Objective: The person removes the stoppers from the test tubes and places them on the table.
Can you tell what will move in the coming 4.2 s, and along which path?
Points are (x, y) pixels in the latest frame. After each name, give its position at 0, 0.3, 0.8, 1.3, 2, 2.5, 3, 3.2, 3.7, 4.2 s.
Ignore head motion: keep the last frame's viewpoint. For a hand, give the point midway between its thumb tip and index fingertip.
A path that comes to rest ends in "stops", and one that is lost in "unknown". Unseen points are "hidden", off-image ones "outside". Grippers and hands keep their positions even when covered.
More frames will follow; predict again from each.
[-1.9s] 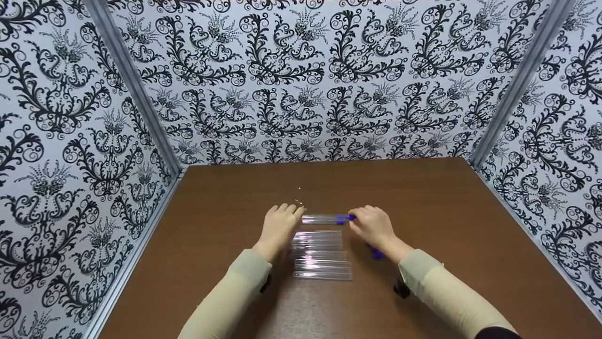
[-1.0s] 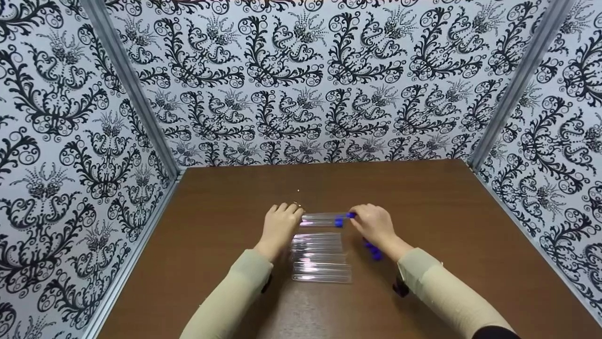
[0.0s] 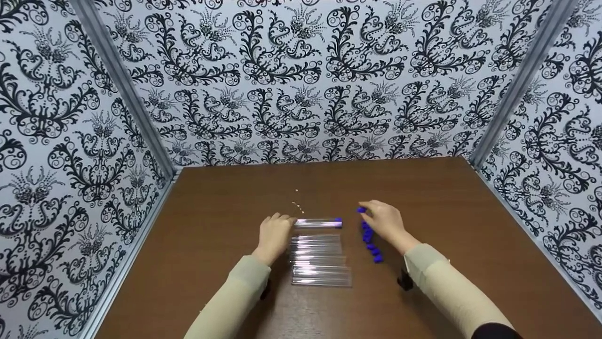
blue stopper: (361, 210) (364, 206) (364, 206) (363, 205) (361, 207) (363, 208) (366, 208) (367, 208) (366, 211) (350, 218)
left hand: (295, 225) (295, 229) (297, 233) (295, 234) (293, 236) (292, 237) (294, 236) (293, 237) (291, 234) (291, 231)
right hand: (361, 212) (364, 212) (365, 213) (367, 212) (367, 214) (367, 214) (368, 215) (370, 216) (368, 216) (345, 226)

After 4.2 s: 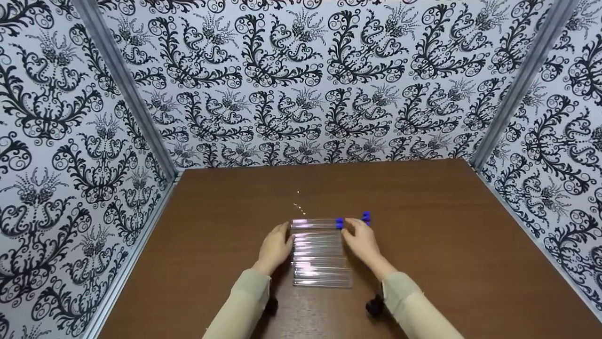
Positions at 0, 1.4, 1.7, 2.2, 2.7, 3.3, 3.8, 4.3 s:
blue stopper: (340, 227) (339, 226) (341, 223) (346, 222) stops
left hand: (292, 232) (297, 228) (297, 225) (298, 227) (299, 227) (304, 224) stops

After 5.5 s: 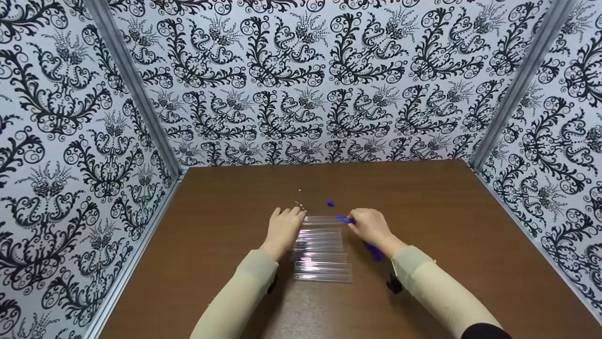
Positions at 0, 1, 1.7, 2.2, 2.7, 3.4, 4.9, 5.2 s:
blue stopper: (351, 220) (351, 220) (351, 219) (352, 217) (353, 215) (361, 209) (367, 211) (366, 212)
right hand: (351, 224) (352, 224) (354, 222) (353, 220) (353, 219) (361, 211) (368, 212) (368, 212)

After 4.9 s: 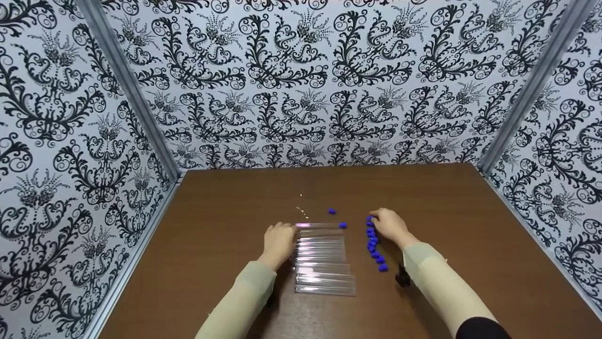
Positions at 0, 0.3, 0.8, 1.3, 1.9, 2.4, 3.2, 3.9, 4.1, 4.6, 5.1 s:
left hand: (298, 237) (298, 239) (300, 241) (297, 241) (297, 241) (295, 234) (298, 229) (301, 226) (301, 223) stops
right hand: (373, 219) (372, 220) (373, 221) (371, 221) (357, 225) (350, 227) (346, 228) (346, 227) (346, 225) (348, 221) (351, 221)

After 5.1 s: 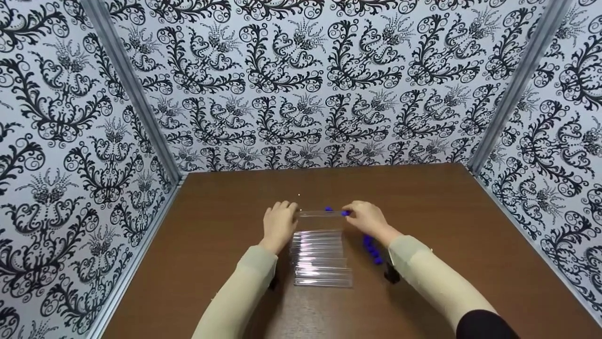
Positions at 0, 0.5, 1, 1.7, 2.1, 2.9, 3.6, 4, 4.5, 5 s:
right hand: (347, 217) (347, 216) (349, 219) (351, 222) (352, 221) (353, 223) (353, 229) (352, 221) stops

